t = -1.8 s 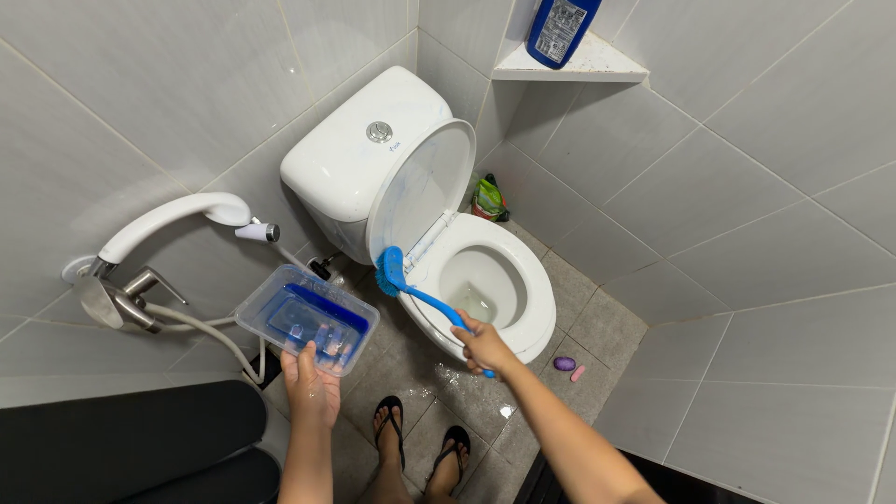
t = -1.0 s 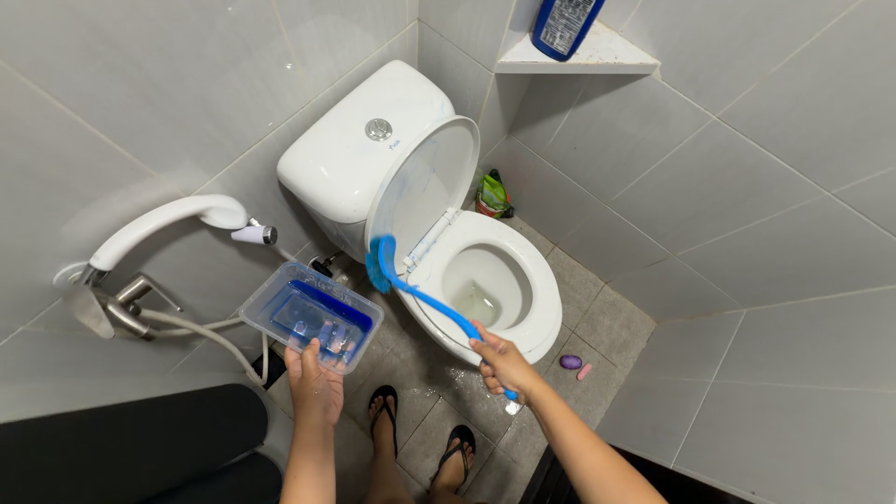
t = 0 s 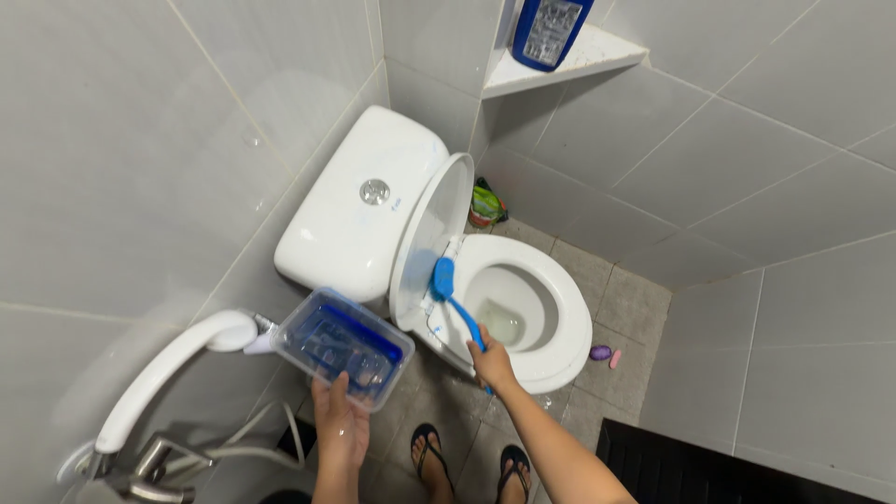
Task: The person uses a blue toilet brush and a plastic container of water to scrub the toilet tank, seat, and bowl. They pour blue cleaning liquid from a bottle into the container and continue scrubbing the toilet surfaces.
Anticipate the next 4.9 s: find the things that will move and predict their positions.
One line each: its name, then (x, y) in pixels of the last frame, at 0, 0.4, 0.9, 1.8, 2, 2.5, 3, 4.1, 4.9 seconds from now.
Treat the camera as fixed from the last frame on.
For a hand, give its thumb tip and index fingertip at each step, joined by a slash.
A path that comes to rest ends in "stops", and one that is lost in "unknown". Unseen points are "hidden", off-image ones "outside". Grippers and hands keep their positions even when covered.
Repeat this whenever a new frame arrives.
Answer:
blue toilet brush: (462, 312) (458, 315) (462, 323) (491, 246) (480, 315) (546, 371) (550, 376) (471, 312) (503, 252)
clear plastic container: (343, 349) (339, 339) (337, 324) (364, 323) (366, 318) (414, 293) (439, 304) (382, 309) (422, 321)
left hand: (343, 374)/(335, 355) (338, 364)/(332, 345) (338, 354)/(330, 331) (363, 353)/(356, 323) (367, 347)/(359, 317) (416, 329)/(404, 299) (428, 336)/(416, 302) (372, 336)/(369, 303) (418, 345)/(407, 322)
right hand: (467, 344)/(478, 326) (479, 342)/(473, 345) (476, 354)/(482, 343) (503, 298)/(508, 282) (495, 348)/(499, 328) (611, 440)/(590, 378) (629, 455)/(596, 381) (489, 337)/(485, 343) (531, 296)/(525, 285)

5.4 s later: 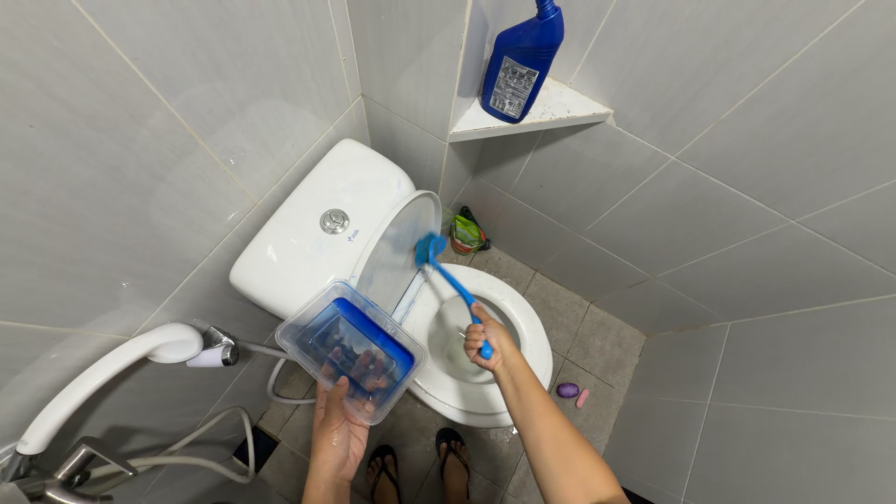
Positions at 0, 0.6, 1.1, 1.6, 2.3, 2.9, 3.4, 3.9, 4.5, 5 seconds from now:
blue toilet brush: (459, 288) (465, 273) (455, 282) (429, 328) (400, 411) (400, 387) (410, 348) (438, 338) (443, 339) (509, 331)
clear plastic container: (351, 351) (348, 349) (342, 365) (334, 389) (297, 427) (299, 434) (296, 448) (310, 458) (361, 418) (423, 371)
left hand: (345, 377)/(342, 349) (344, 374)/(340, 346) (341, 390)/(332, 363) (333, 417)/(325, 385) (285, 463)/(287, 422) (287, 465)/(290, 429) (285, 477)/(289, 437) (295, 489)/(299, 452) (352, 447)/(350, 413) (411, 397)/(403, 363)
right hand: (478, 302)/(482, 322) (481, 301)/(482, 291) (477, 332)/(473, 319) (445, 354)/(441, 347) (404, 455)/(414, 431) (397, 417)/(412, 398) (406, 368)/(419, 351) (439, 364)/(449, 345) (445, 374)/(455, 352) (510, 358)/(521, 343)

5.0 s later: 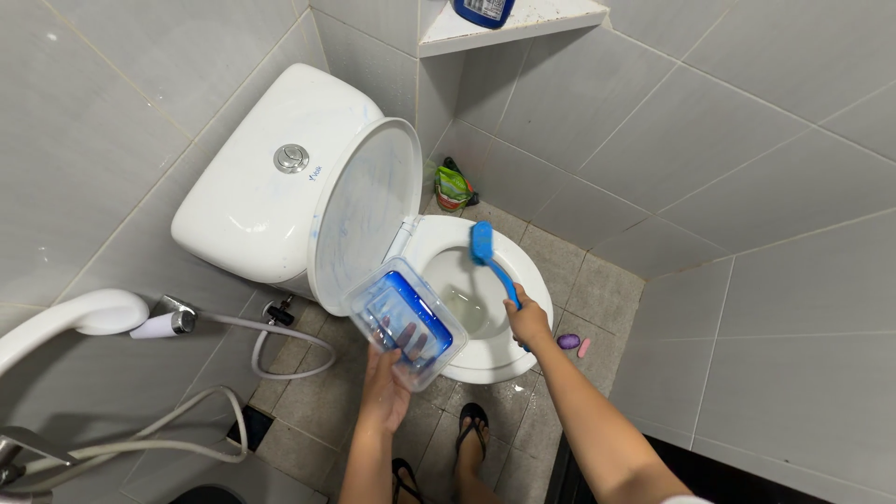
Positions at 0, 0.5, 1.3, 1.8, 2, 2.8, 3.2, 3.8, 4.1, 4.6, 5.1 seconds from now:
blue toilet brush: (501, 274) (517, 300) (522, 323) (520, 293) (530, 294) (514, 276) (455, 272) (469, 253) (539, 289) (507, 302) (442, 280)
clear plastic container: (407, 323) (424, 284) (426, 285) (427, 283) (430, 274) (425, 290) (417, 299) (412, 300) (404, 299) (397, 312) (376, 339)
left hand: (397, 352)/(385, 319) (431, 304)/(413, 277) (428, 314)/(408, 281) (428, 302)/(409, 276) (427, 297)/(406, 270) (419, 314)/(399, 292) (394, 311)/(381, 298) (385, 309)/(381, 292) (376, 305)/(373, 291) (367, 313)/(368, 298) (343, 338)/(355, 331)
right hand: (506, 303)/(516, 285) (582, 343)/(561, 314) (573, 355)/(563, 333) (588, 325)/(563, 321) (596, 335)/(594, 354) (514, 310)/(527, 295) (472, 304)/(474, 280) (482, 288)/(485, 266) (528, 320)/(545, 303) (495, 338)/(511, 322) (443, 315)/(455, 294)

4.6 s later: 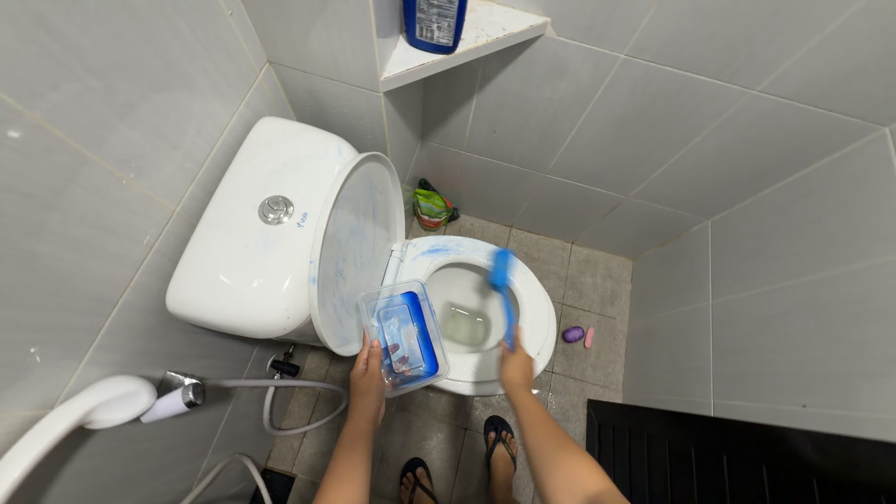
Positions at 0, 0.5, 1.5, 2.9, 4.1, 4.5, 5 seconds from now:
blue toilet brush: (507, 305) (441, 297) (467, 278) (405, 341) (525, 439) (493, 430) (436, 391)
clear plastic container: (403, 337) (388, 368) (374, 383) (359, 418) (376, 479) (391, 472) (387, 463)
left hand: (374, 344)/(373, 329) (356, 373)/(365, 364) (339, 389)/(354, 381) (325, 428)/(336, 414) (343, 503)/(355, 480) (356, 491)/(366, 470) (354, 477)/(365, 461)
right hand: (502, 343)/(515, 324) (448, 330)/(456, 308) (463, 308)/(476, 287) (413, 375)/(426, 351) (524, 492)/(532, 458) (507, 480)/(515, 447) (446, 431)/(458, 401)

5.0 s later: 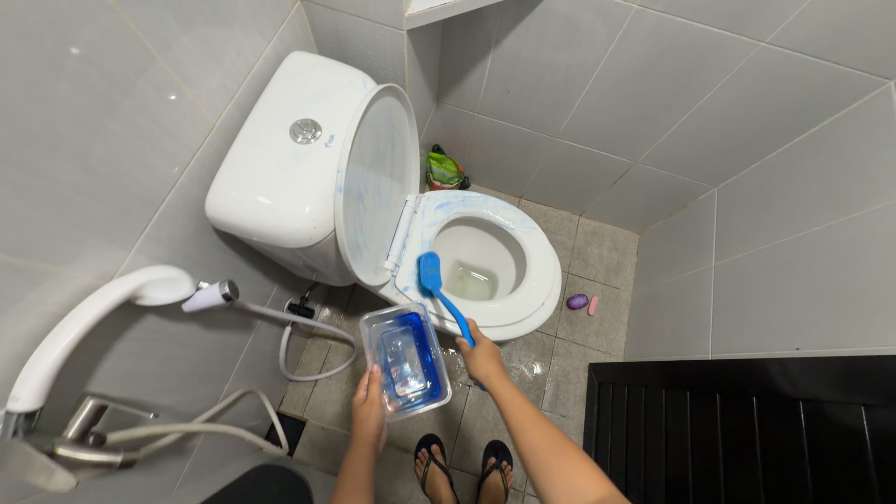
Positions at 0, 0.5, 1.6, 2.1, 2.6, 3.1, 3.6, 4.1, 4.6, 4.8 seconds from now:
blue toilet brush: (449, 305) (497, 248) (563, 324) (608, 284) (626, 281) (643, 267) (596, 300) (592, 300) (584, 290) (592, 286)
clear plastic container: (405, 361) (409, 341) (484, 321) (517, 319) (515, 260) (508, 269) (504, 288) (500, 300) (500, 305) (506, 306)
left hand: (375, 368)/(384, 361) (377, 345)/(386, 340) (459, 328)/(465, 322) (494, 328)/(494, 321) (506, 277)/(481, 268) (497, 283)/(481, 275) (488, 303)/(475, 294) (483, 311)/(475, 302) (483, 315)/(476, 309) (488, 317)/(483, 309)
right hand: (459, 339)/(469, 315) (501, 278)/(511, 259) (592, 363)/(587, 338) (624, 318)/(625, 294) (685, 323)/(657, 295) (698, 311)/(683, 285) (635, 340)/(625, 315) (624, 340)/(616, 312) (616, 333)/(607, 305) (622, 329)/(615, 303)

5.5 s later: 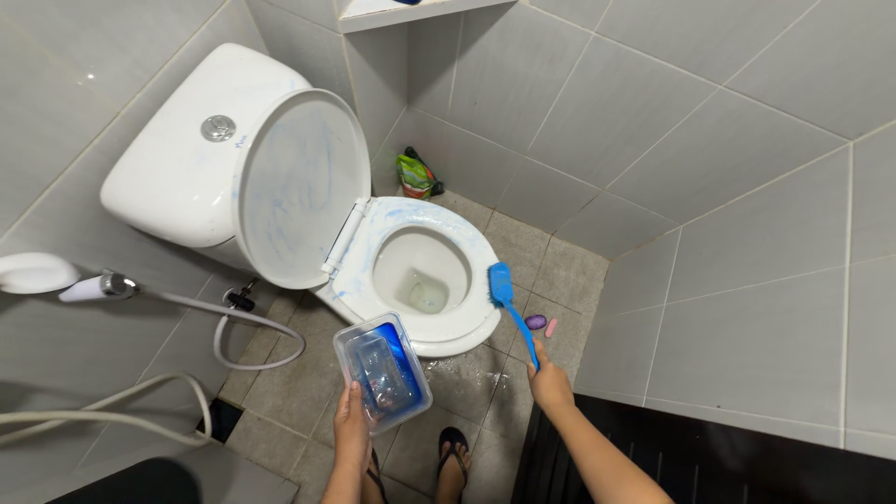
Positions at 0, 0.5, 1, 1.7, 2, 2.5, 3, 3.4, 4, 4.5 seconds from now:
blue toilet brush: (518, 321) (364, 333) (397, 368) (474, 354) (471, 277) (459, 286) (535, 314) (552, 333) (513, 322) (493, 318)
clear plastic container: (382, 372) (308, 394) (285, 398) (281, 374) (328, 340) (389, 264) (452, 266) (431, 285) (382, 324) (371, 335)
left hand: (353, 385)/(358, 373) (273, 409)/(280, 392) (250, 408)/(264, 394) (246, 382)/(259, 371) (299, 347)/(306, 334) (379, 272)/(362, 254) (433, 273)/(421, 260) (410, 289)/(400, 278) (359, 329)/(352, 316) (345, 341)/(342, 326)
right hand: (527, 368)/(535, 342) (372, 382)/(380, 352) (396, 426)/(410, 393) (474, 403)/(488, 378) (472, 309)/(484, 287) (496, 334)/(493, 306) (588, 369)/(572, 350) (600, 385)/(608, 418) (521, 358)/(530, 335) (502, 362)/(507, 334)

